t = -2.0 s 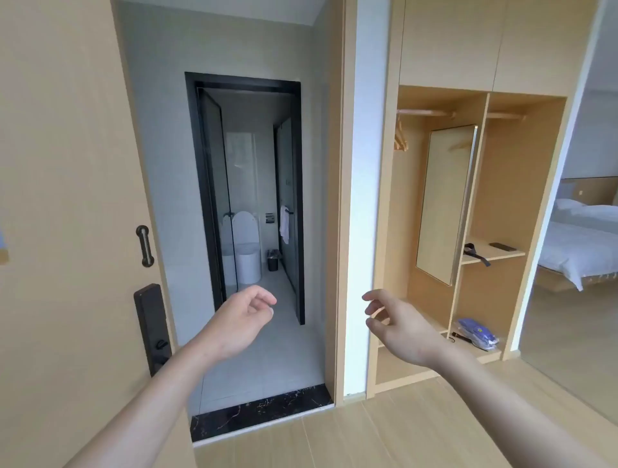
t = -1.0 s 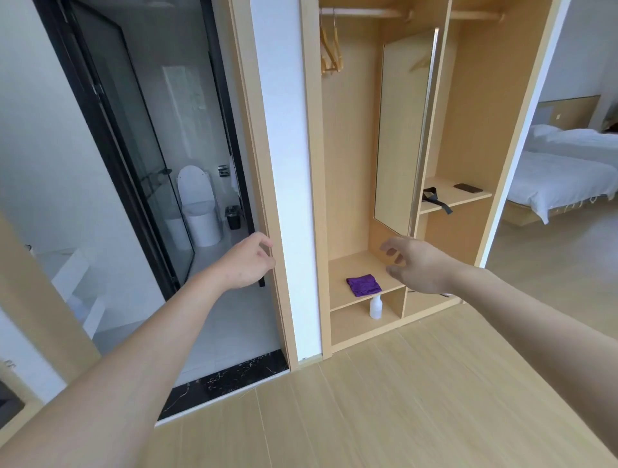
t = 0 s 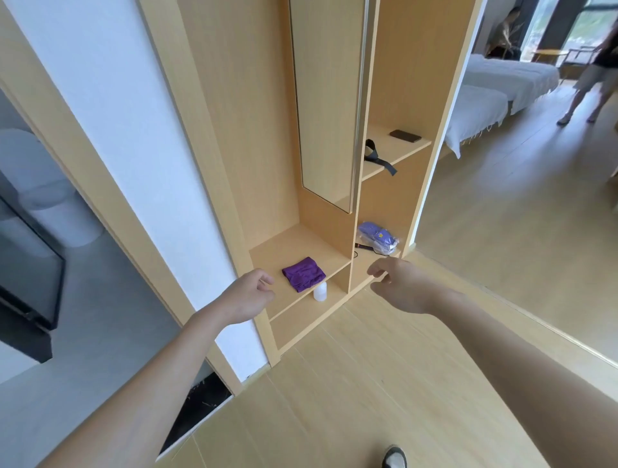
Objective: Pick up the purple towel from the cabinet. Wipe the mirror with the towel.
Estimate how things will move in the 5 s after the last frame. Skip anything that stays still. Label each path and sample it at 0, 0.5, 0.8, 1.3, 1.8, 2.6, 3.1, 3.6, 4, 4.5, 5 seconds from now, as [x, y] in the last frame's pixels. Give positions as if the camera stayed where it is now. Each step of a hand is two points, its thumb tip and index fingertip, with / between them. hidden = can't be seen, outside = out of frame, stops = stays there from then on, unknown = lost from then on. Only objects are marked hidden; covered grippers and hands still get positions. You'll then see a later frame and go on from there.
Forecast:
purple towel: [303, 274] [303, 274] [303, 274] [303, 274] [303, 274] [302, 270] [302, 252] [294, 226] [291, 196] [301, 158] [298, 139]
left hand: [270, 291]/[274, 282] [300, 250]/[298, 247] [299, 267]/[297, 267] [305, 275]/[302, 277] [304, 284]/[304, 286] [294, 282]/[293, 280] [294, 251]/[297, 248] [280, 208]/[281, 202] [281, 184]/[281, 191] [291, 152]/[286, 142] [285, 118]/[279, 100]
right hand: [375, 282]/[369, 273] [377, 237]/[372, 236] [365, 246]/[361, 247] [339, 246]/[337, 248] [331, 256]/[326, 258] [314, 274]/[311, 272] [305, 262]/[304, 256] [298, 215]/[296, 216] [285, 180]/[294, 182] [286, 135]/[293, 136] [287, 116]/[292, 117]

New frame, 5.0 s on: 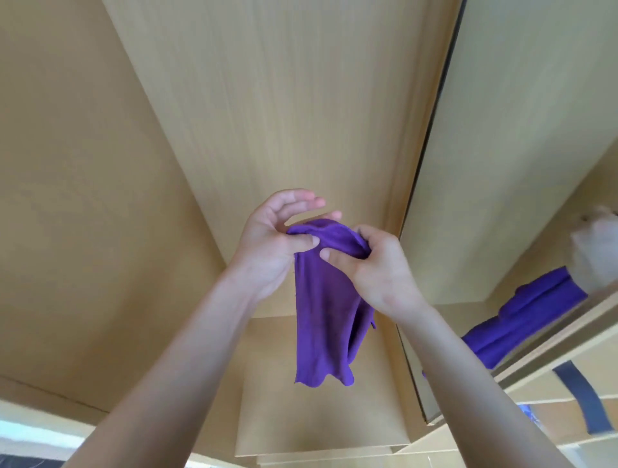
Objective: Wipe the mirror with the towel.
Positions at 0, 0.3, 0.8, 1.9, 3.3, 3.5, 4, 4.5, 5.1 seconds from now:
purple towel: [328, 304] [335, 300] [354, 293] [468, 298] [549, 396] [573, 422] outside outside hidden
tall framed mirror: [512, 183] [512, 183] [512, 183] [610, 135] outside outside outside outside hidden
left hand: [316, 250]/[318, 204] [317, 232]/[328, 180] [324, 193]/[338, 164] [501, 137]/[445, 59] [553, 198]/[457, 110] [552, 215]/[456, 115] [567, 220]/[470, 123] outside/[490, 152] outside/[493, 263]
right hand: [323, 247]/[336, 250] [320, 221]/[326, 235] [337, 189]/[357, 223] [494, 185]/[503, 218] outside/[599, 282] outside outside unknown

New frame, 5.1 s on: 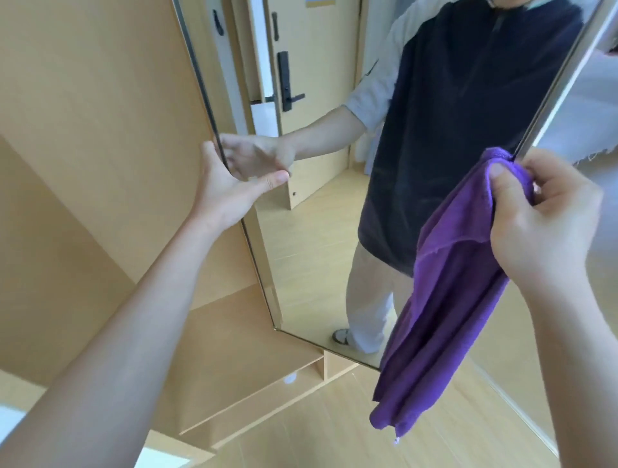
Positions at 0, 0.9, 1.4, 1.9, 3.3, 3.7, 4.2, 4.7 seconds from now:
purple towel: [450, 290] [433, 228] [405, 207] [384, 200] [354, 245] [361, 215] [364, 218] [367, 190]
tall framed mirror: [372, 145] [335, 141] [316, 127] [321, 150] [342, 107] stops
left hand: [285, 172]/[234, 151] [273, 176]/[205, 181] [263, 166]/[203, 177] [264, 166]/[200, 174] [345, 164]/[338, 187] [356, 157]/[359, 171] [341, 162]/[339, 156] [280, 200]/[276, 156]
right hand: [496, 168]/[506, 197] [440, 115]/[428, 111] [411, 104]/[400, 99] [476, 142]/[467, 144] [359, 232]/[351, 212] [355, 215]/[359, 176] [341, 198]/[341, 167] [333, 159]/[350, 114]

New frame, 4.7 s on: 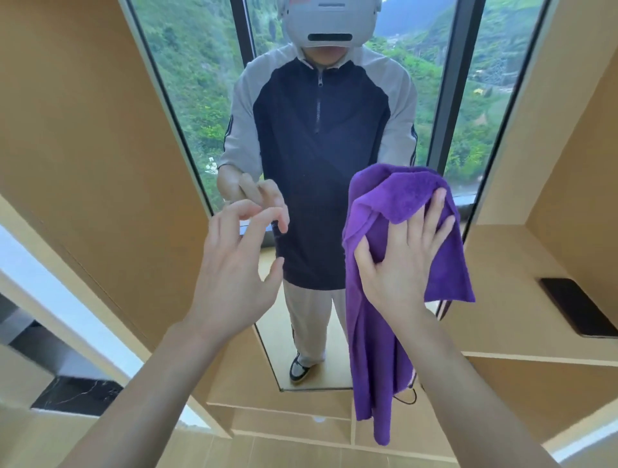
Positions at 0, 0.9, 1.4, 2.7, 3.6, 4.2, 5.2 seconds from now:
purple towel: [394, 280] [389, 226] [362, 275] [397, 183] [431, 108] outside outside
left hand: [277, 259]/[281, 217] [264, 214]/[192, 142] [264, 213]/[195, 140] [295, 66]/outside [296, 61]/outside outside outside
right hand: [367, 231]/[399, 188] [360, 137]/[392, 70] [362, 225]/[367, 189] [369, 122]/[355, 62] [404, 59]/outside outside outside

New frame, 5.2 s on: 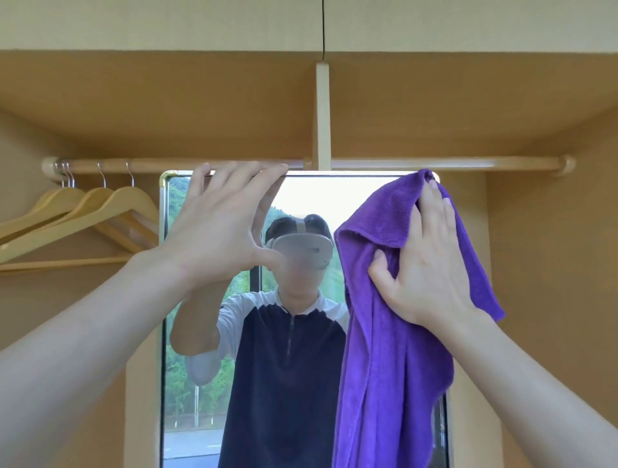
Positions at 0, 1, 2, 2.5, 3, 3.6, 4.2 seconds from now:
purple towel: [398, 323] [418, 305] [325, 306] [294, 307] [239, 305] [227, 308] [232, 323]
left hand: [299, 272]/[285, 167] [301, 272]/[287, 164] [219, 264]/[214, 169] [185, 270]/[204, 161] [159, 225]/[188, 155] [153, 223]/[186, 159] [165, 223]/[195, 163]
right hand: [378, 248]/[402, 199] [383, 247]/[376, 196] [271, 246]/[248, 195] [261, 246]/[246, 193] [200, 241]/[185, 182] [188, 261]/[175, 212] [192, 272]/[180, 214]

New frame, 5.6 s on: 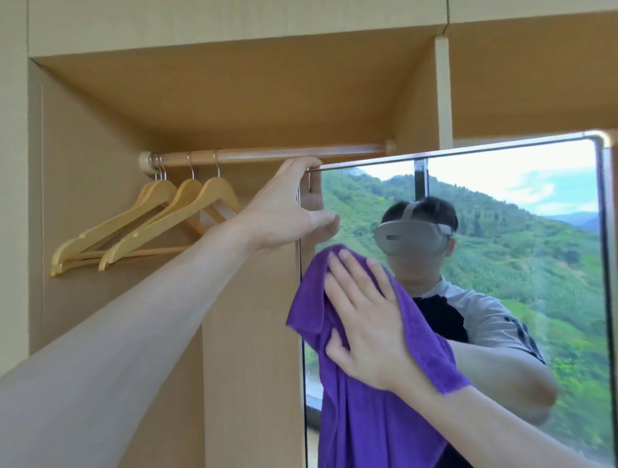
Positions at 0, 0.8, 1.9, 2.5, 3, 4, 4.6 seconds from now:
purple towel: [367, 371] [452, 392] [483, 398] [515, 293] [540, 299] [543, 412] [550, 445]
left hand: [335, 212]/[323, 161] [370, 249]/[332, 157] [372, 258]/[332, 157] [372, 258]/[369, 148] [374, 256]/[369, 145] [474, 307]/[509, 214] [478, 321]/[503, 216]
right hand: [334, 328]/[325, 272] [433, 324]/[451, 269] [433, 322]/[421, 265] [474, 191]/[478, 144] [522, 182]/[532, 167] [507, 328]/[514, 272] [504, 365]/[515, 334]

